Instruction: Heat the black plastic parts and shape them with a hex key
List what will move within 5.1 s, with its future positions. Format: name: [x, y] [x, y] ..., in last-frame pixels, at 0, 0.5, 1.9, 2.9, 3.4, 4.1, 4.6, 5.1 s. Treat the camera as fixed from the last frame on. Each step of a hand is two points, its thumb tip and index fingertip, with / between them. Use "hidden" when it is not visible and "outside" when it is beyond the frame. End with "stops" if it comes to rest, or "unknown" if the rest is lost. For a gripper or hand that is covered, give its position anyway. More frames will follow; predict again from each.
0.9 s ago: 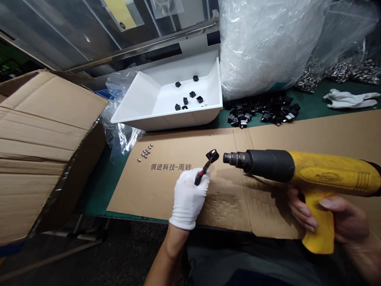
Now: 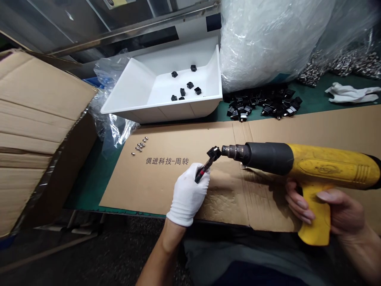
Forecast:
yellow heat gun: [304, 163] [303, 164] [303, 164] [322, 164] outside outside stops
red and black pliers: [204, 168] [204, 169] [206, 169] hidden hidden [194, 170] [205, 187] [210, 190]
black plastic part: [214, 153] [214, 153] [216, 153] hidden hidden [201, 151] [215, 172] [219, 175]
hex key: hidden hidden hidden hidden [294, 159] [294, 159] [296, 157] [240, 170]
right hand: [323, 196]/[294, 188] [323, 196]/[293, 188] [322, 196]/[293, 190] [338, 211]/[298, 194] outside [317, 171]/[311, 157] [300, 165]/[297, 162] [253, 181]/[237, 165]

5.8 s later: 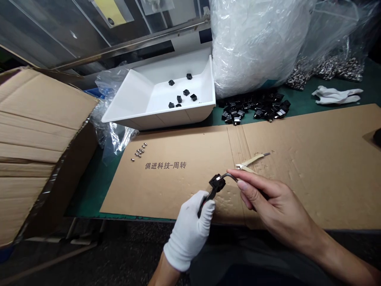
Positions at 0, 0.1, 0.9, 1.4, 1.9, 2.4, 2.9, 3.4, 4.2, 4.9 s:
red and black pliers: [208, 199] [209, 200] [219, 218] [221, 219] [226, 222] [228, 224] [225, 227] stops
black plastic part: [217, 183] [218, 184] [221, 204] [223, 206] [227, 209] [230, 211] stops
hex key: [233, 177] [234, 178] [233, 199] [234, 200] [239, 206] [244, 208] [244, 204] [242, 204] [239, 199] [238, 196]
small metal pin: [218, 179] [219, 180] [220, 199] [223, 200] [227, 204] [231, 205] [232, 205] [231, 205] [232, 205] [233, 207]
left hand: [213, 202]/[212, 209] [214, 203]/[215, 212] [219, 223]/[228, 243] [220, 224]/[231, 243] [225, 226]/[237, 250] [228, 229]/[236, 250] [227, 228]/[231, 246] [226, 227]/[229, 246] [226, 228]/[225, 247] [227, 229]/[224, 246]
right hand: [240, 184]/[227, 172] [241, 186]/[227, 174] [236, 201]/[225, 195] [236, 206]/[227, 196] [239, 213]/[232, 202] [243, 217]/[237, 203] [242, 211]/[235, 201] [240, 210]/[232, 200] [238, 203]/[230, 199] [237, 199]/[228, 199]

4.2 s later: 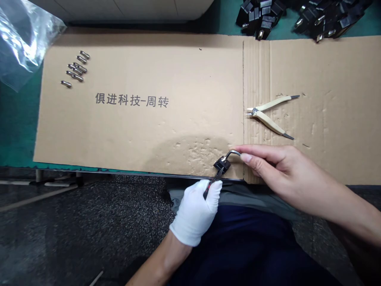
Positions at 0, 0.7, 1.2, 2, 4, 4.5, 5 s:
red and black pliers: [214, 180] [213, 180] [214, 179] [213, 180] hidden hidden outside
black plastic part: [222, 165] [222, 166] [221, 167] [219, 164] hidden outside outside
hex key: [238, 153] [239, 151] [236, 148] [239, 155] [237, 150] [239, 145] [241, 140]
small metal pin: [224, 160] [226, 161] [224, 161] [222, 160] [225, 152] [228, 147] [230, 141]
right hand: [243, 158]/[230, 153] [242, 153]/[227, 153] [241, 151]/[225, 150] [247, 164]/[233, 151] [243, 150]/[227, 152] unknown

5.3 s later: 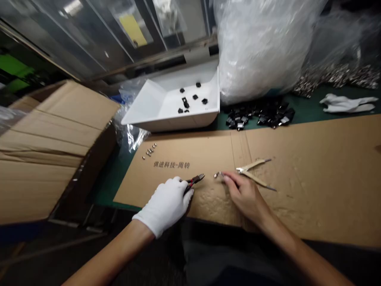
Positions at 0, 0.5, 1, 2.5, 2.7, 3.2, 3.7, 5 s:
red and black pliers: [192, 183] [194, 186] [195, 188] [197, 190] [197, 190] [197, 189] [197, 188] [205, 207]
hex key: [223, 174] [217, 177] [215, 179] [214, 181] [214, 181] [213, 179] [211, 177] [228, 177]
small metal pin: [216, 176] [207, 179] [208, 180] [208, 181] [208, 181] [207, 180] [206, 179] [218, 191]
left hand: [191, 190]/[188, 193] [195, 194]/[190, 195] [195, 195]/[189, 196] [197, 197]/[190, 200] [196, 197]/[190, 199] [196, 197]/[190, 199] [196, 195]/[190, 197] [211, 212]/[200, 226]
right hand: [227, 178]/[219, 174] [222, 181]/[217, 175] [219, 183]/[214, 177] [218, 184]/[212, 179] [218, 184]/[212, 180] [217, 181]/[211, 178] [215, 178]/[211, 182] [227, 186]/[226, 178]

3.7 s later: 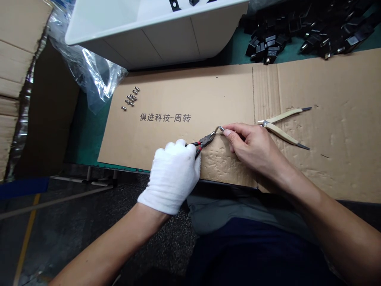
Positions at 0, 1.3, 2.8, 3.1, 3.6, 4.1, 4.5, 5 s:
red and black pliers: [199, 145] [213, 167] [231, 174] [227, 165] [224, 178] [223, 185] [223, 185] [224, 181]
hex key: [223, 130] [256, 126] [275, 137] [375, 121] [299, 141] stops
cream-handled cutters: [277, 125] [277, 125] [277, 125] [277, 125] [277, 125] [250, 162] [229, 164] [232, 165]
small metal pin: [213, 133] [232, 148] [249, 152] [245, 146] [225, 156] [222, 164] [224, 165] [225, 165]
left hand: [199, 153]/[190, 156] [223, 173]/[207, 188] [241, 181]/[235, 204] [236, 172]/[232, 169] [224, 176]/[234, 189] [218, 180]/[235, 197] [218, 181]/[233, 199] [221, 183]/[233, 198]
right hand: [226, 131]/[219, 137] [248, 141]/[245, 131] [269, 147]/[252, 141] [349, 139]/[342, 127] [282, 148]/[289, 106] [260, 168]/[247, 160] [235, 166]/[234, 166] [244, 173]/[237, 161]

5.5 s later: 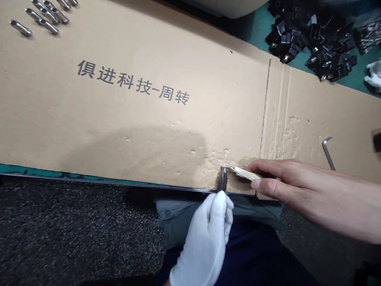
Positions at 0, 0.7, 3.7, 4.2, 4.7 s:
left hand: [224, 191]/[231, 211] [227, 202]/[222, 195] unknown
right hand: [260, 186]/[242, 168] [257, 184]/[246, 180] [248, 182]/[277, 200] [255, 182]/[284, 199] [255, 182]/[257, 186]

